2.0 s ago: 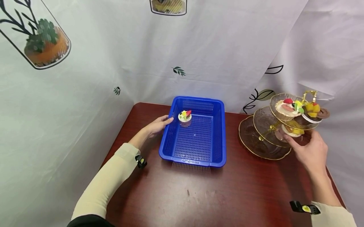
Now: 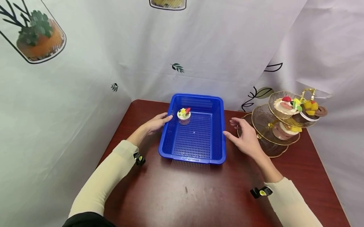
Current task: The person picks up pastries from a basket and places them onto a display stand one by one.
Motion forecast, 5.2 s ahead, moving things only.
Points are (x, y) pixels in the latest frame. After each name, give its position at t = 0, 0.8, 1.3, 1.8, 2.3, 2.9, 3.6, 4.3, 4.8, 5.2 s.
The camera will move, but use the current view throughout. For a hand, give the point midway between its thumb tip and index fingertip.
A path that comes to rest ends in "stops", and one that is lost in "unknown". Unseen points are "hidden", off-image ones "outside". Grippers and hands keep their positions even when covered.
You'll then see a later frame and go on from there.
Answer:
white cream cupcake with strawberry and fruit topping: (184, 115) (184, 115) (184, 115) (184, 115) (184, 115) (183, 115) (184, 115) (184, 114) (188, 111) (199, 112)
right hand: (226, 126) (206, 117) (195, 111) (185, 105) (181, 108) (181, 113) (182, 116) (182, 115) (186, 111) (197, 111)

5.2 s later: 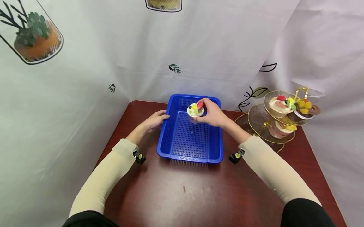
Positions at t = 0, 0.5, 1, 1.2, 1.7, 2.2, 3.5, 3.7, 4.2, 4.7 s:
white cream cupcake with strawberry and fruit topping: (196, 112) (215, 109) (237, 115) (245, 119) (258, 125) (263, 125) (265, 121) stops
right hand: (194, 111) (215, 109) (238, 116) (246, 120) (258, 127) (264, 127) (265, 124) stops

